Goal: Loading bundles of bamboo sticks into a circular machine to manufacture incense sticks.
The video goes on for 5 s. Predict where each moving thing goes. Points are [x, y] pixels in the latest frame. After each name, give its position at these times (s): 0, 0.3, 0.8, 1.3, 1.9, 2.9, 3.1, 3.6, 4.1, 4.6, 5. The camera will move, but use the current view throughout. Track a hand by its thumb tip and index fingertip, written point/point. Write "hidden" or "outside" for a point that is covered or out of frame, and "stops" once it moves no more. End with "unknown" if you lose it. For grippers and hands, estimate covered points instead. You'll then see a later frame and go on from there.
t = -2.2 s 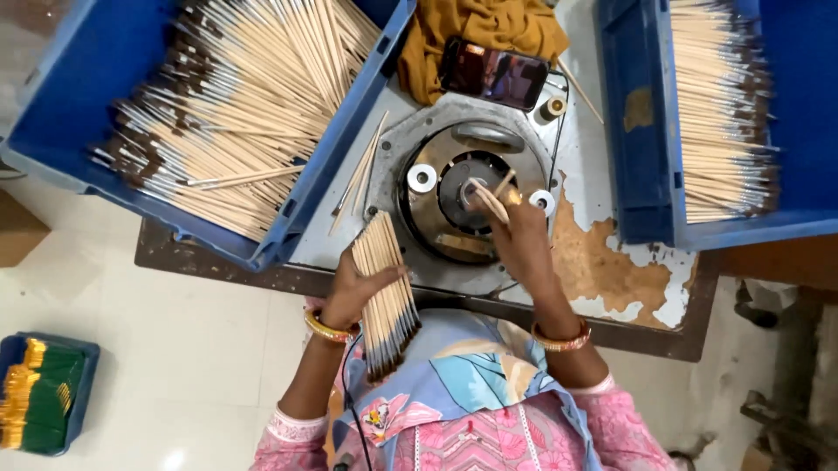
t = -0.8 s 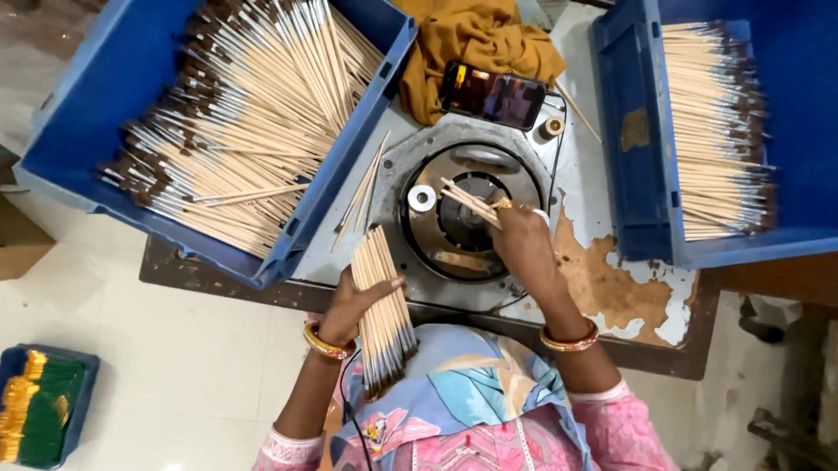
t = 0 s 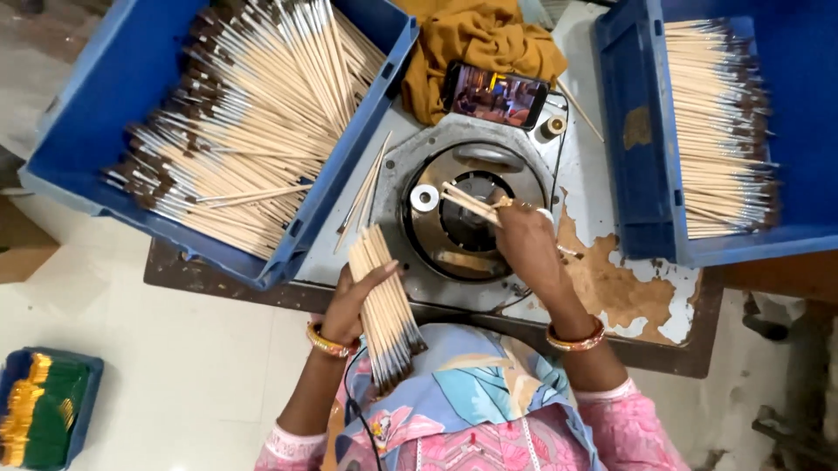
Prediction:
large bundle of wooden brush sticks: [385, 306] [393, 283] [385, 308] [387, 300] [378, 305] [391, 298] [391, 291] [379, 303] [388, 298] [391, 300] [384, 308]
small bunch of wooden brush sticks: [492, 215] [507, 194] [485, 202] [440, 260] [484, 205] [472, 230] [464, 248] [479, 200] [490, 204] [438, 262] [487, 210]
left hand: [395, 272]/[391, 260] [412, 266]/[405, 244] [395, 277]/[396, 265] [414, 290]/[404, 259] [387, 280]/[383, 264] [409, 286]/[402, 261] [417, 290]/[416, 263] [395, 284]/[388, 265] [405, 279]/[398, 259] [418, 290]/[416, 259] [385, 270]/[386, 255]
right hand: [501, 220]/[496, 200] [505, 212]/[499, 194] [502, 220]/[507, 211] [449, 263]/[449, 243] [492, 209]/[488, 192] [463, 236]/[472, 218] [470, 257]/[469, 242] [487, 212]/[492, 207] [509, 216]/[511, 211] [442, 278]/[459, 270] [501, 214]/[496, 195]

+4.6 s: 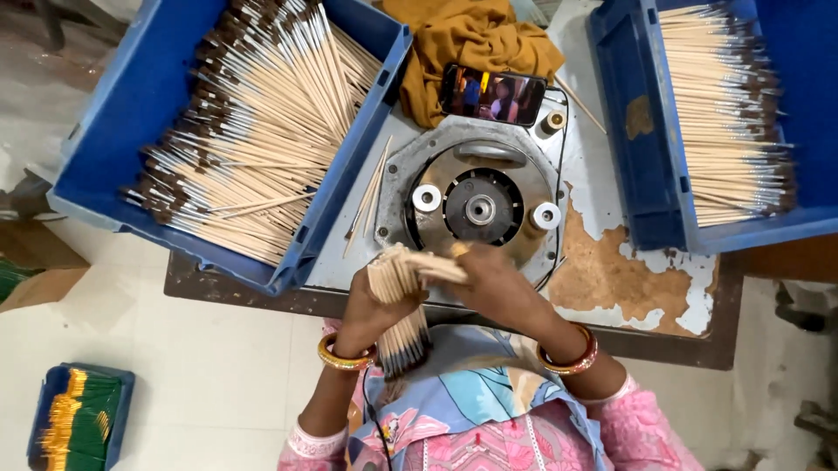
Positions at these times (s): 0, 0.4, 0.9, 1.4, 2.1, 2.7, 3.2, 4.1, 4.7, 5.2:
small bunch of wooden brush sticks: [443, 268] [489, 215] [443, 278] [480, 210] [487, 214] [527, 225] [488, 211] [472, 243] [488, 215] [518, 234]
left hand: [423, 297]/[420, 266] [390, 278]/[392, 263] [436, 298]/[430, 264] [393, 294]/[388, 276] [392, 283]/[390, 271] [421, 291]/[417, 272] [407, 292]/[399, 274] [417, 294]/[404, 272] [396, 290]/[394, 274] [419, 291]/[412, 269]
right hand: [446, 284]/[463, 276] [503, 219]/[497, 200] [446, 297]/[457, 282] [489, 214]/[489, 198] [498, 225]/[498, 195] [495, 249]/[486, 231] [485, 219]/[488, 202] [475, 238]/[479, 222] [493, 221]/[496, 196] [488, 258]/[489, 236]

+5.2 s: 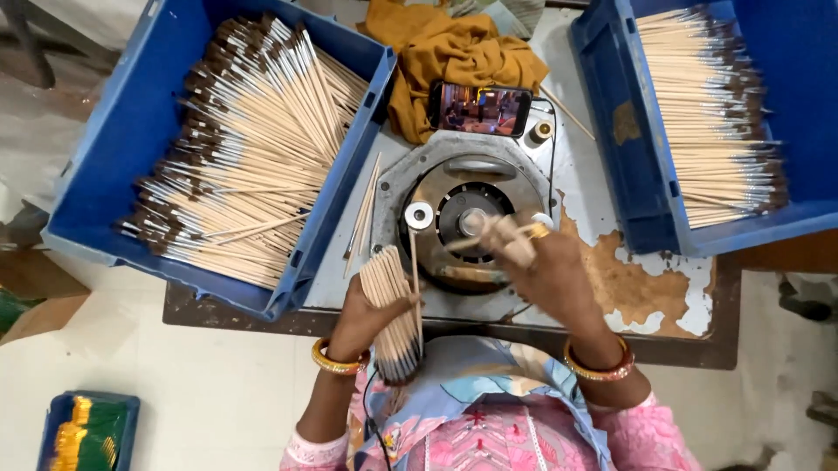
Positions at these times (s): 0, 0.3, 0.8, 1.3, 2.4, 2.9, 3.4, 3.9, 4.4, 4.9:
large bundle of wooden brush sticks: [392, 311] [395, 315] [398, 316] [402, 323] [382, 309] [404, 296] [377, 322] [389, 311] [383, 315] [401, 300]
small bunch of wooden brush sticks: [508, 241] [482, 224] [479, 249] [466, 254] [710, 175] hidden hidden hidden hidden hidden
small bunch of wooden brush sticks: hidden hidden hidden hidden hidden hidden [551, 235] [505, 201] [481, 211] [428, 281]
left hand: [414, 300]/[407, 279] [408, 297]/[401, 282] [410, 309]/[407, 284] [420, 318]/[413, 290] [389, 285]/[380, 271] [428, 290]/[417, 263] [362, 276]/[371, 269] [404, 298]/[398, 281] [377, 279]/[382, 273] [419, 304]/[415, 275]
right hand: [480, 265]/[480, 243] [485, 236]/[486, 215] [451, 265]/[461, 272] [437, 271]/[451, 273] [711, 174]/[701, 163] [551, 195]/[554, 170] [580, 223]/[565, 223] [476, 220]/[469, 221] [488, 213]/[489, 210] [435, 290]/[437, 275]

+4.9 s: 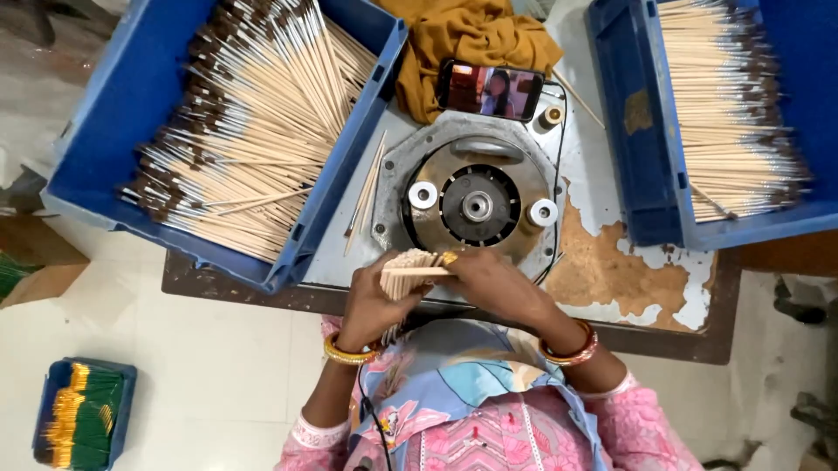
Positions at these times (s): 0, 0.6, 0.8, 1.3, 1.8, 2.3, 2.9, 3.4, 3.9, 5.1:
large bundle of wooden brush sticks: [403, 288] [363, 309] [382, 302] [382, 297] [410, 303] [379, 285] [382, 282] [378, 288] [402, 288] [392, 276]
small bunch of wooden brush sticks: [432, 271] [500, 208] [484, 200] [494, 197] [484, 222] [472, 253] [600, 167] [484, 188] [460, 268] [506, 286]
left hand: [421, 293]/[419, 264] [373, 289]/[369, 275] [395, 287]/[388, 270] [396, 279]/[389, 263] [431, 293]/[424, 268] [397, 270]/[388, 256] [404, 265]/[395, 253] [385, 274]/[382, 257] [429, 298]/[423, 264] [407, 263]/[403, 248]
right hand: [439, 280]/[442, 265] [500, 215]/[494, 206] [492, 207]/[496, 198] [492, 207]/[498, 200] [466, 230]/[460, 247] [451, 256]/[447, 268] [557, 179]/[545, 189] [491, 196]/[494, 184] [465, 267]/[455, 247] [473, 296]/[472, 307]

